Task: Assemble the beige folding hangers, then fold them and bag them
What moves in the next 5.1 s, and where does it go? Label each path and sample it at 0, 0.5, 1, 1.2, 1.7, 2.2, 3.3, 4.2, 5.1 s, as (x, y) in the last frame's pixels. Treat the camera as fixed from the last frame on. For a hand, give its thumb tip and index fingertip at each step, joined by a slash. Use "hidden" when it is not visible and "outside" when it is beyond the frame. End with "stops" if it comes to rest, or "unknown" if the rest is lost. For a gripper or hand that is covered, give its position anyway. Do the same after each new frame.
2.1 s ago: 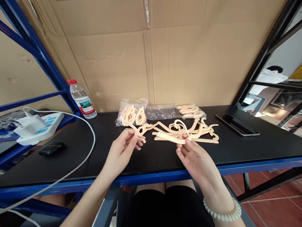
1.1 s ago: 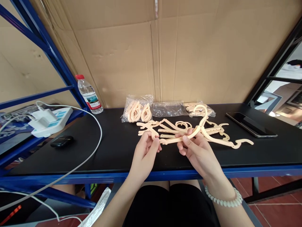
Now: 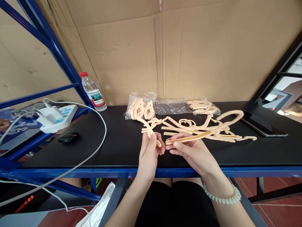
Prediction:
beige folding hanger: (213, 131) (215, 132) (210, 127) (203, 122) (206, 125) (211, 126) (196, 129) (186, 131) (178, 122)
beige hanger end piece: (150, 131) (149, 139) (150, 140) (152, 139) (156, 137) (155, 138) (141, 134) (127, 135) (125, 135)
left hand: (156, 132)/(158, 141) (166, 140)/(162, 141) (167, 145)/(165, 147) (168, 147)/(165, 150) (171, 146)/(165, 150) (169, 145)/(165, 148) (162, 138)/(159, 142) (145, 134)/(145, 138) (143, 133)/(134, 127)
right hand: (173, 143)/(172, 138) (175, 144)/(173, 140) (174, 146)/(173, 143) (173, 146)/(172, 143) (171, 149)/(172, 144) (172, 147)/(172, 143) (189, 137)/(181, 129) (230, 128)/(227, 121) (213, 131)/(215, 124)

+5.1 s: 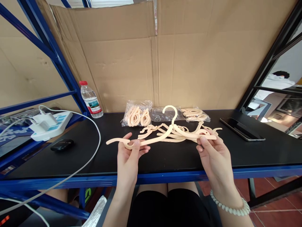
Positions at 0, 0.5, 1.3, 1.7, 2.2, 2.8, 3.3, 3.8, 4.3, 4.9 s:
beige folding hanger: (172, 128) (177, 127) (175, 151) (173, 153) (168, 152) (168, 136) (168, 134) (163, 131) (165, 114) (167, 109)
beige hanger end piece: (124, 141) (143, 129) (151, 141) (165, 144) (161, 141) (163, 128) (163, 126) hidden hidden hidden
left hand: (140, 139)/(132, 134) (147, 141)/(142, 133) (149, 138)/(141, 131) (165, 138)/(162, 131) (165, 131)/(163, 127) (168, 128)/(163, 125) (167, 127)/(164, 123) (169, 123)/(170, 119) (170, 110)/(168, 106) (154, 115)/(156, 115)
right hand: (202, 136)/(204, 130) (204, 133)/(205, 132) (201, 134)/(199, 125) (180, 138)/(177, 132) (173, 138)/(167, 135) (167, 132)/(169, 129) (166, 128)/(169, 130) (164, 122)/(174, 131) (171, 105)/(171, 106) (174, 107)/(173, 107)

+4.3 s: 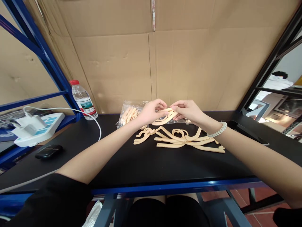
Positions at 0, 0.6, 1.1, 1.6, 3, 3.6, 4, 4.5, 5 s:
beige folding hanger: (164, 118) (165, 110) (165, 120) stops
beige folding hanger: (183, 140) (183, 140) (183, 140) (182, 139) (187, 142) (193, 143) (195, 139) (204, 139) (202, 140)
beige hanger end piece: (141, 139) (141, 139) (141, 139) (144, 137) (146, 152) (152, 156) (150, 151) (144, 147) (136, 155)
left hand: (169, 114)/(166, 108) (151, 118)/(154, 118) (143, 130)/(145, 131) (143, 140)/(140, 143) (143, 141)/(142, 143) (161, 153)/(154, 150) (153, 148)/(151, 147) (159, 150)/(152, 146) (152, 157)/(149, 157)
right hand: (170, 108)/(170, 109) (173, 109)/(172, 109) (173, 116)/(172, 118) (182, 135)/(181, 139) (184, 148)/(181, 148) (191, 145)/(190, 141) (188, 144)/(197, 147) (188, 145)/(187, 144) (184, 151)/(185, 146)

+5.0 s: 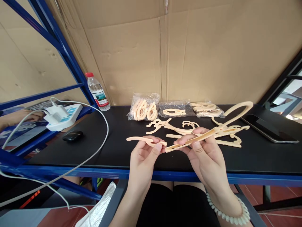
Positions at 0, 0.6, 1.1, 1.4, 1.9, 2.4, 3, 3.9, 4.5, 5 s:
beige folding hanger: (215, 131) (209, 132) (207, 131) (217, 139) (209, 130) (210, 130) (211, 126) (218, 129) (200, 121) (191, 120)
beige hanger end piece: (147, 141) (145, 146) (148, 148) (142, 150) (146, 149) (147, 147) (151, 141) (152, 152) (164, 129) (177, 135)
left hand: (162, 143)/(159, 143) (160, 149)/(157, 151) (164, 150)/(161, 151) (159, 150)/(160, 150) (161, 152)/(162, 156) (161, 151)/(161, 156) (164, 150)/(161, 154) (168, 149)/(172, 151) (164, 145)/(154, 136) (167, 145)/(168, 140)
right hand: (195, 139)/(197, 134) (189, 142)/(192, 139) (169, 155)/(168, 148) (172, 151)/(169, 148) (172, 152)/(169, 152) (171, 153)/(169, 151) (170, 150)/(169, 149) (179, 146)/(178, 144) (171, 147)/(169, 148) (166, 150)/(162, 147)

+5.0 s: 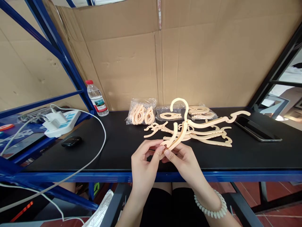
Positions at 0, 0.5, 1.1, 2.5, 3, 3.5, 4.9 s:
beige folding hanger: (186, 123) (196, 124) (189, 131) (184, 155) (178, 159) (174, 154) (172, 113)
beige hanger end piece: (172, 137) (168, 145) (155, 146) (151, 143) (172, 145) hidden hidden
left hand: (164, 147)/(165, 142) (168, 152)/(163, 137) (152, 150)/(147, 150) (146, 141)/(138, 139) (172, 142)/(169, 134) (175, 135)/(174, 128) (155, 128)/(158, 126)
right hand: (162, 151)/(159, 148) (166, 146)/(163, 148) (225, 146)/(213, 137) (211, 139)/(206, 138) (177, 143)/(173, 138) (175, 134)/(174, 133) (177, 108)/(180, 109)

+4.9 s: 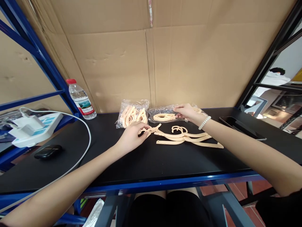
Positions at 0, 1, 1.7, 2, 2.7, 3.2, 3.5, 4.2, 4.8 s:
beige folding hanger: (183, 134) (173, 139) (178, 130) (180, 117) (184, 113) (188, 113) (181, 115) (185, 116) (187, 120)
left hand: (148, 132)/(151, 130) (157, 143)/(159, 143) (162, 135)/(165, 133) (146, 121)/(144, 125) (147, 132)/(151, 131) (151, 130)/(151, 126) (154, 134)/(153, 130) (163, 134)/(160, 131) (157, 132)/(154, 134)
right hand: (170, 111)/(173, 112) (182, 139)/(178, 137) (164, 128)/(163, 132) (167, 117)/(169, 120) (168, 121)/(174, 116) (171, 120)/(172, 122) (166, 129)/(173, 126) (164, 132)/(170, 127) (165, 132)/(169, 129)

